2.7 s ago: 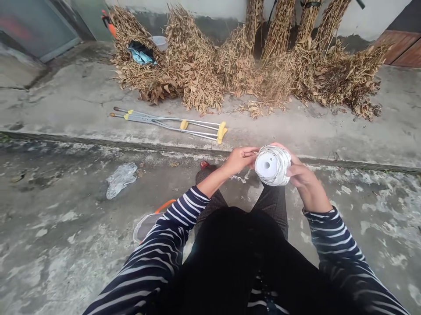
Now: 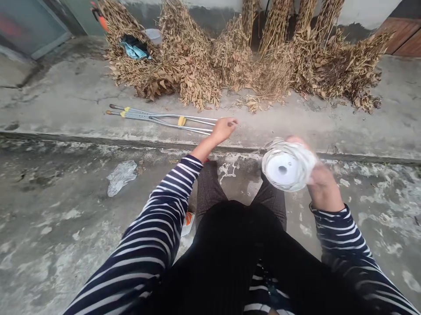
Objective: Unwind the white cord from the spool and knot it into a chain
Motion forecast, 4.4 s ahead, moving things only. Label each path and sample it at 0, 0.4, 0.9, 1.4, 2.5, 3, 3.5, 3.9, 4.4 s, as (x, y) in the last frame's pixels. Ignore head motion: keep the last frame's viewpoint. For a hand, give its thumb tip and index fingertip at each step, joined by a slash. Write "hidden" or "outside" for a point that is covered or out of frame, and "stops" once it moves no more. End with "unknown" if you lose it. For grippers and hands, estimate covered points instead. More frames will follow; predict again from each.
spool of white cord: (288, 165) (274, 164) (270, 170) (270, 169) (267, 150) (268, 154) (277, 139) (275, 135) (273, 134)
knotted white cord chain: (228, 168) (237, 179) (235, 177) (232, 172) (252, 172) (253, 176) (229, 182) (236, 177) (239, 176)
left hand: (240, 126)/(239, 126) (263, 149)/(264, 147) (256, 154)/(256, 158) (251, 152)/(251, 157) (259, 161)/(258, 173) (263, 162)/(261, 178) (266, 153)/(265, 147) (263, 149)/(266, 156) (261, 152)/(260, 155)
right hand: (307, 178)/(286, 141) (284, 173)/(270, 144) (281, 181)/(264, 151) (281, 178)/(266, 152) (270, 164)/(269, 132) (269, 168)/(269, 135) (280, 149)/(285, 119) (275, 144)/(284, 116) (271, 143)/(281, 111)

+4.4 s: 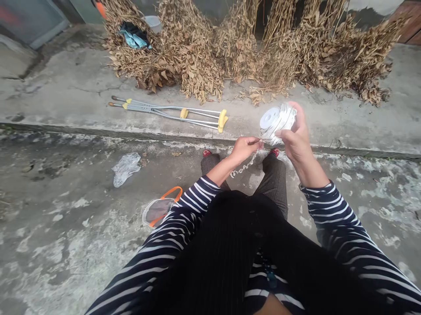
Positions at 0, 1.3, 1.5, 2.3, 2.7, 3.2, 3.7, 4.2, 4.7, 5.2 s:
spool of white cord: (278, 123) (314, 61) (323, 45) (286, 86) (279, 100) (271, 115) (277, 108) (268, 120) (261, 133) (257, 149)
knotted white cord chain: (242, 167) (239, 158) (238, 158) (235, 161) (242, 159) (244, 166) (241, 164) (240, 167) (236, 166) (235, 161)
left hand: (264, 143)/(264, 147) (262, 133)/(261, 136) (260, 137)/(256, 141) (256, 115)/(254, 101) (270, 118)/(268, 120) (260, 135)/(262, 134) (257, 141)/(260, 141) (257, 147)/(256, 150) (252, 143)/(251, 148) (248, 125)/(251, 127)

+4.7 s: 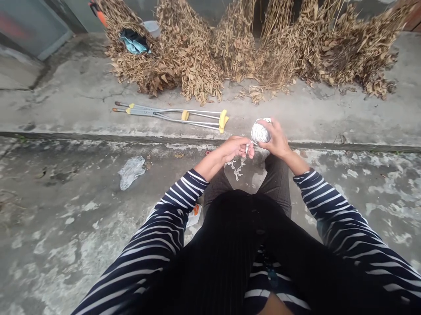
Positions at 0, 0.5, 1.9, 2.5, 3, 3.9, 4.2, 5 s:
spool of white cord: (261, 132) (258, 148) (264, 161) (273, 156) (278, 142) (318, 88) hidden hidden
knotted white cord chain: (237, 166) (236, 161) (236, 168) (233, 164) (237, 161) (237, 159) (253, 143) (253, 151)
left hand: (252, 143)/(251, 148) (248, 124)/(251, 127) (254, 148)/(258, 143) (251, 147)/(251, 153) (249, 141)/(250, 147) (255, 135)/(256, 140) (250, 164)/(246, 165) unknown
right hand: (256, 144)/(257, 123) (259, 157)/(252, 136) (264, 164)/(255, 149) (278, 158)/(264, 143) (278, 147)/(268, 129) (324, 94)/(320, 32) unknown

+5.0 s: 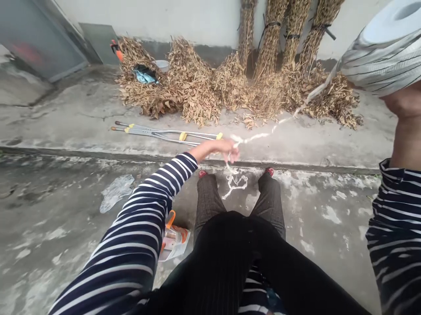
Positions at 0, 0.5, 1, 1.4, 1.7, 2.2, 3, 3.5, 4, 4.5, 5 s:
spool of white cord: hidden (294, 102) (267, 154) (264, 164) (266, 161) (274, 147) (274, 147) (275, 147) (276, 146) (267, 148) (256, 138)
knotted white cord chain: (247, 171) (246, 182) (247, 183) (244, 182) (246, 182) (246, 182) (249, 182) (254, 182) (254, 182) (251, 181) (242, 185)

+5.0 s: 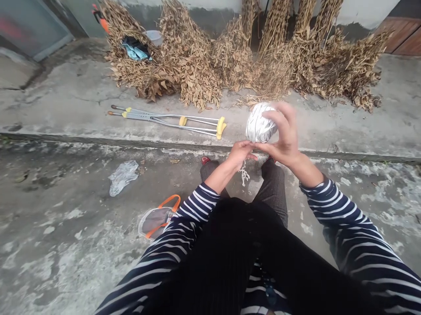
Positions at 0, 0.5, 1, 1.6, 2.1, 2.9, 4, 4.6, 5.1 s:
spool of white cord: (262, 123) (272, 93) (267, 121) (267, 121) (267, 123) (262, 139) (261, 140) (276, 118) (269, 123)
knotted white cord chain: (245, 173) (245, 167) (236, 173) (240, 173) (245, 174) (241, 175) stops
left hand: (260, 143)/(258, 148) (271, 125)/(268, 133) (252, 145)/(256, 145) (258, 143)/(258, 145) (262, 146)/(259, 152) (253, 153)/(253, 158) (256, 152)/(257, 158) (255, 156)/(255, 158) (263, 145)/(263, 150)
right hand: (255, 149)/(262, 112) (257, 127)/(271, 81) (256, 136)/(271, 108) (254, 135)/(271, 112) (255, 138)/(272, 112) (254, 153)/(262, 128) (254, 158)/(257, 128) (261, 141)/(270, 108) (257, 144)/(262, 115)

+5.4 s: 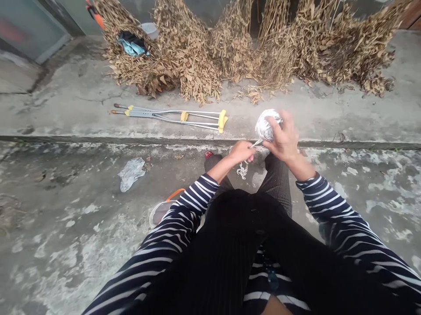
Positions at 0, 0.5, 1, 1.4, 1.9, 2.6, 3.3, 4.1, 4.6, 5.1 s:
spool of white cord: (268, 125) (328, 100) (331, 108) (333, 115) (293, 121) (283, 121) (274, 124) (272, 121) (271, 125) (274, 122)
knotted white cord chain: (243, 169) (230, 150) (234, 104) (249, 141) (250, 179) (245, 176) (244, 175) (240, 179) (244, 173) (246, 174)
left hand: (253, 152)/(253, 155) (224, 145)/(222, 146) (219, 77)/(226, 89) (245, 114)/(244, 129) (277, 145)/(275, 140) (264, 151)/(260, 158) (265, 139)/(262, 148) (260, 148)/(259, 143) (260, 142)/(259, 149) (260, 151)/(261, 154)
right hand: (259, 141)/(265, 116) (291, 123)/(324, 92) unknown

